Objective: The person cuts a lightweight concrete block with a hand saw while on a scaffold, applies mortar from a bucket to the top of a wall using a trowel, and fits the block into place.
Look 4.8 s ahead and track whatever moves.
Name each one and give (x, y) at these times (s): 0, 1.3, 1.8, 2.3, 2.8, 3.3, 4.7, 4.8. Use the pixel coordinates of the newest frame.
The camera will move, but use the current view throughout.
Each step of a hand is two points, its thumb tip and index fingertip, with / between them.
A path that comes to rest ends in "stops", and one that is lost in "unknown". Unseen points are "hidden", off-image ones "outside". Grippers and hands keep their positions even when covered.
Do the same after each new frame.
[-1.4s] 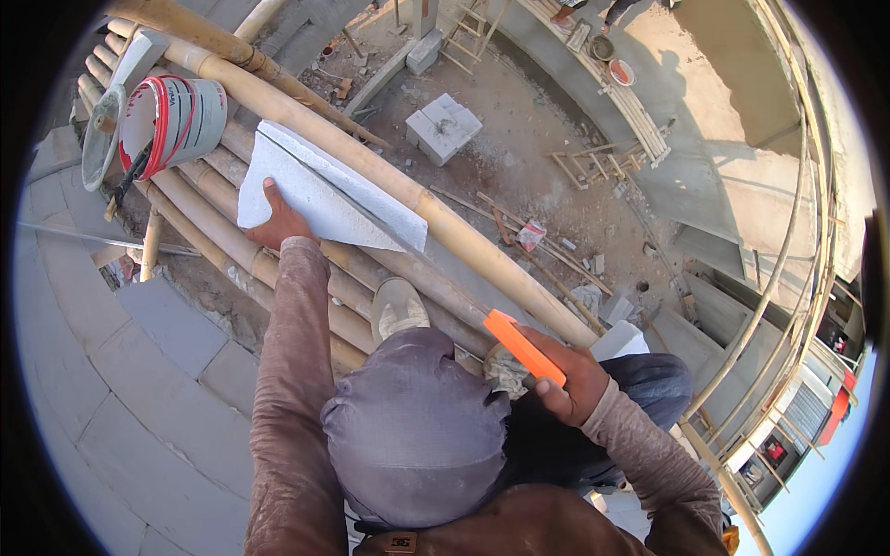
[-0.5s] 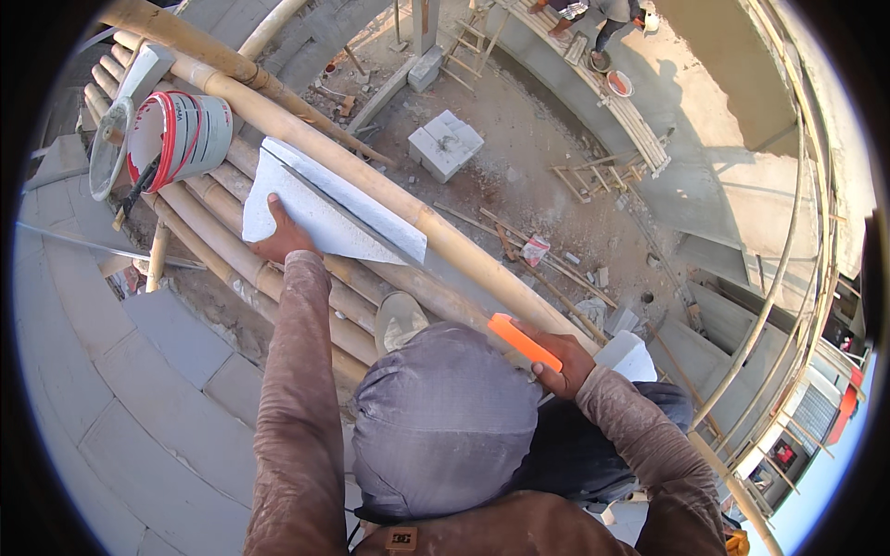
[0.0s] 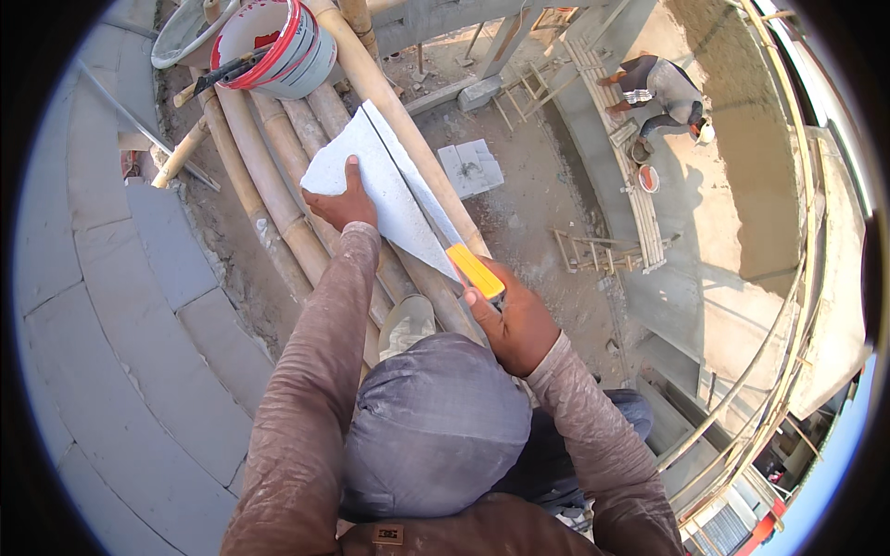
white wedge-shaped concrete block: (378, 188) (389, 189) (387, 185) (384, 189) (381, 191) (374, 192) (361, 189) (357, 186)
hand saw with orange handle: (438, 222) (511, 353) (513, 352) (517, 352) (515, 360) (502, 350) (465, 276) (494, 321)
left hand: (356, 159)/(307, 179) (364, 165)/(317, 183) (362, 162)/(311, 183) (358, 163)/(311, 180) (354, 165)/(312, 182) (344, 160)/(308, 181) (338, 162)/(310, 175) (334, 163)/(305, 173)
right hand: (465, 302)/(482, 259) (563, 480)/(580, 421) (571, 488)/(586, 432) (571, 481)/(585, 424) (567, 492)/(579, 440) (549, 476)/(566, 423) (476, 368)/(488, 327) (513, 428)/(525, 380)

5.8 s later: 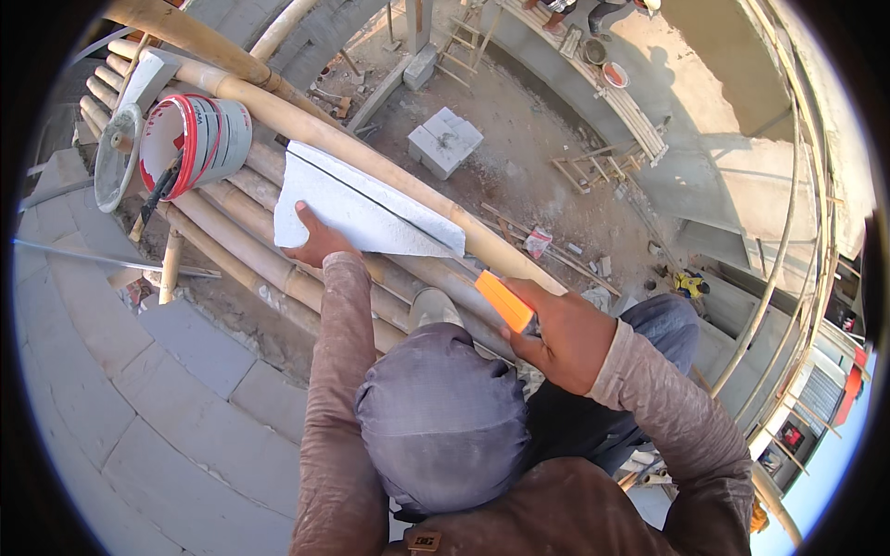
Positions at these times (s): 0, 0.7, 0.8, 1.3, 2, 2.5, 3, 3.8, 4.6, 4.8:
white wedge-shaped concrete block: (350, 211) (332, 217) (339, 215) (335, 218) (343, 213) (335, 213) (338, 211) (321, 215) (324, 215) (339, 205)
hand saw with orange handle: (438, 247) (535, 313) (499, 295) (521, 300) (477, 259) (477, 256) (479, 259) (542, 314) (578, 316) (610, 310)
left hand: (302, 202)/(288, 227) (283, 209)/(266, 243) (290, 207)/(276, 243) (289, 207)/(276, 241) (293, 207)/(283, 231) (284, 206)/(279, 232) (283, 204)/(281, 225) (265, 214)/(270, 228) (280, 208)/(286, 220) (278, 212)/(284, 217)
right hand: (515, 338)/(509, 283) (623, 460)/(614, 366) (571, 417)/(564, 335) (596, 422)/(583, 343) (537, 349)/(522, 292) (535, 335)/(523, 281) (535, 346)/(523, 297) (594, 390)/(587, 344) (667, 412)/(661, 362) (704, 405)/(696, 360)

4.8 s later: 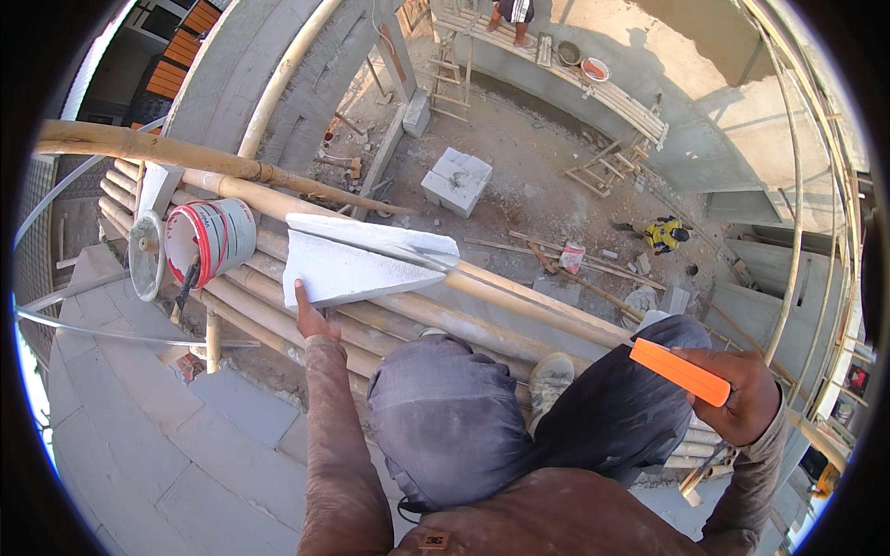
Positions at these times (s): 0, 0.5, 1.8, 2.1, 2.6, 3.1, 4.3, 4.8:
white wedge-shaped concrete block: (348, 267) (267, 364) outside outside outside outside (196, 492) (211, 533)
hand saw with orange handle: (570, 320) (769, 316) (704, 411) (551, 413) (174, 328) (245, 300) (271, 290) (271, 290)
left hand: (295, 283)/(305, 285) (225, 377)/(244, 384) outside outside outside outside outside outside/(250, 540)
right hand: (701, 402)/(679, 354) (816, 448)/(826, 387) (773, 407)/(774, 378) (736, 360)/(757, 288) (207, 337)/(230, 214) (322, 291)/(300, 259) (157, 429)/(205, 414) (178, 523)/(204, 480)

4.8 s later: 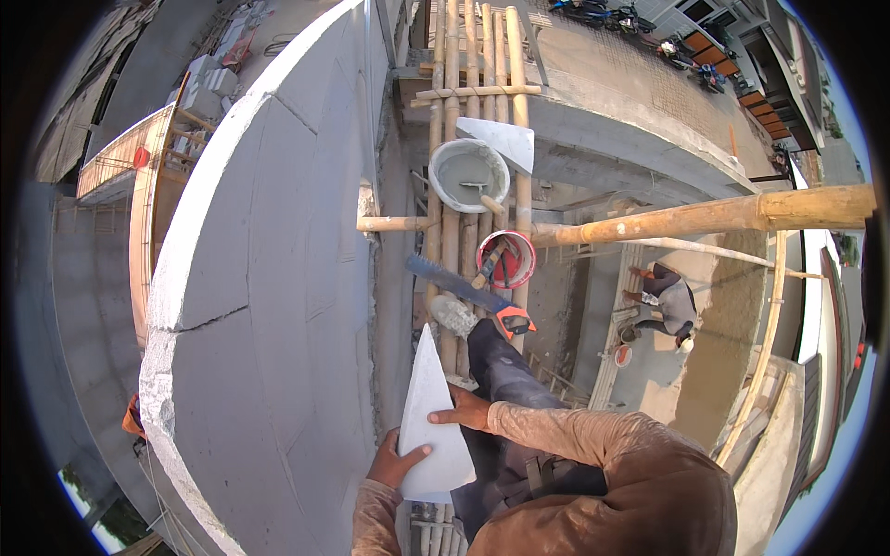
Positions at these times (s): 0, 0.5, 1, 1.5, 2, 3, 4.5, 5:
white wedge-shaped concrete block: (431, 428) (419, 399) (431, 412) (421, 411) (412, 431) (409, 486) (433, 512) (408, 510)
trowel with wooden handle: (481, 193) (477, 188) (488, 163) (476, 182) (481, 172) (417, 291) (233, 495) (361, 293)
left hand: (428, 449)/(408, 430) (430, 422)/(400, 416) (439, 426)/(416, 430) (430, 422)/(406, 425) (424, 442)/(399, 447) (433, 509)/(397, 513) (464, 507)/(437, 511) (434, 520)/(398, 520)
right hand: (426, 415)/(423, 387) (490, 206)/(494, 201) (494, 180)/(504, 180) (490, 193)/(496, 191) (499, 185)/(502, 183) (498, 324)/(475, 323) (308, 481)/(259, 466) (430, 351)/(435, 310)

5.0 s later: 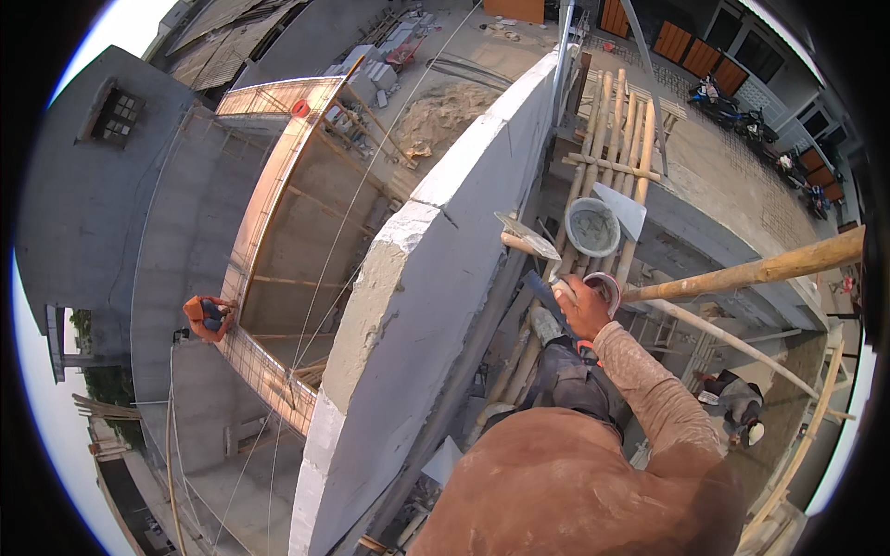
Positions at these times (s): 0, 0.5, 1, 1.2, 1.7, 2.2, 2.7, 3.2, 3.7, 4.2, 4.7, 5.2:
white wedge-shaped concrete block: (444, 463) (435, 461) (445, 455) (451, 458) (456, 471) (471, 492) (448, 470) (411, 476) (351, 331) (345, 319) stops
trowel with wooden handle: (534, 246) (603, 246) (600, 252) (602, 238) (438, 374) (387, 416) (431, 262) (565, 262) (582, 275) (594, 282) (590, 284) (585, 281)
left hand: (463, 477)/(428, 471) (461, 451)/(425, 442) (467, 460)/(430, 454) (470, 478)/(435, 471) (478, 494)/(450, 499) (487, 483)/(465, 485) (468, 487)/(447, 489) (428, 528)/(379, 509) (354, 404)/(297, 371) (339, 382)/(289, 348) stops
right hand: (552, 297)/(560, 280) (602, 259)/(606, 261) (607, 259)/(601, 268) (622, 264)/(612, 266) (499, 408)/(475, 384) (456, 429)/(419, 422) (482, 299)/(460, 269) (585, 311)/(584, 282) (595, 320)/(599, 295) stops

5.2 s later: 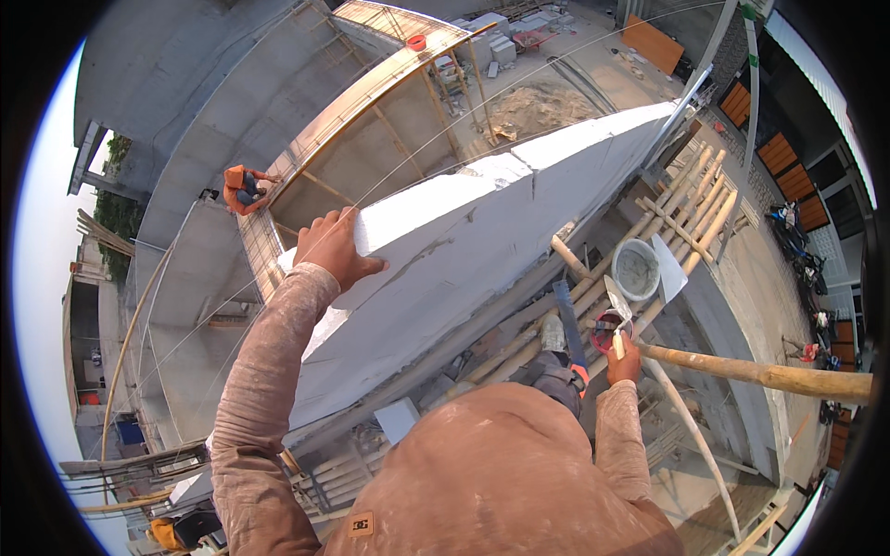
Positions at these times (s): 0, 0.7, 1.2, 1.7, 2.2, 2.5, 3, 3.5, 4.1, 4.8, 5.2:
white wedge-shaped concrete block: (414, 218) (407, 220) (380, 238) (382, 234) (383, 233) (376, 237) (373, 240) (375, 241) (377, 233) (370, 234) (366, 231)
trowel with wooden handle: (617, 307) (612, 306) (618, 305) (630, 312) (620, 336) (618, 331) (590, 243) (605, 259) (580, 273) (579, 270) (493, 224)
left hand: (381, 269)/(351, 216) (385, 266)/(359, 209) (402, 343)/(374, 318) (382, 300)/(338, 259) (382, 299)/(340, 258) (374, 303)/(331, 263) (372, 306)/(333, 262) (374, 307)/(338, 267) (374, 304)/(335, 256) (366, 303)/(337, 271) (359, 306)/(330, 274)
right hand: (611, 350)/(623, 332) (608, 349)/(620, 329) (614, 345)/(624, 326) (624, 351)/(633, 335) (612, 375)/(622, 359) (606, 364)/(615, 349) (582, 306)/(593, 280) (595, 324)/(607, 298) (573, 334)/(584, 310) (561, 329)/(574, 306) (456, 283)/(469, 274)

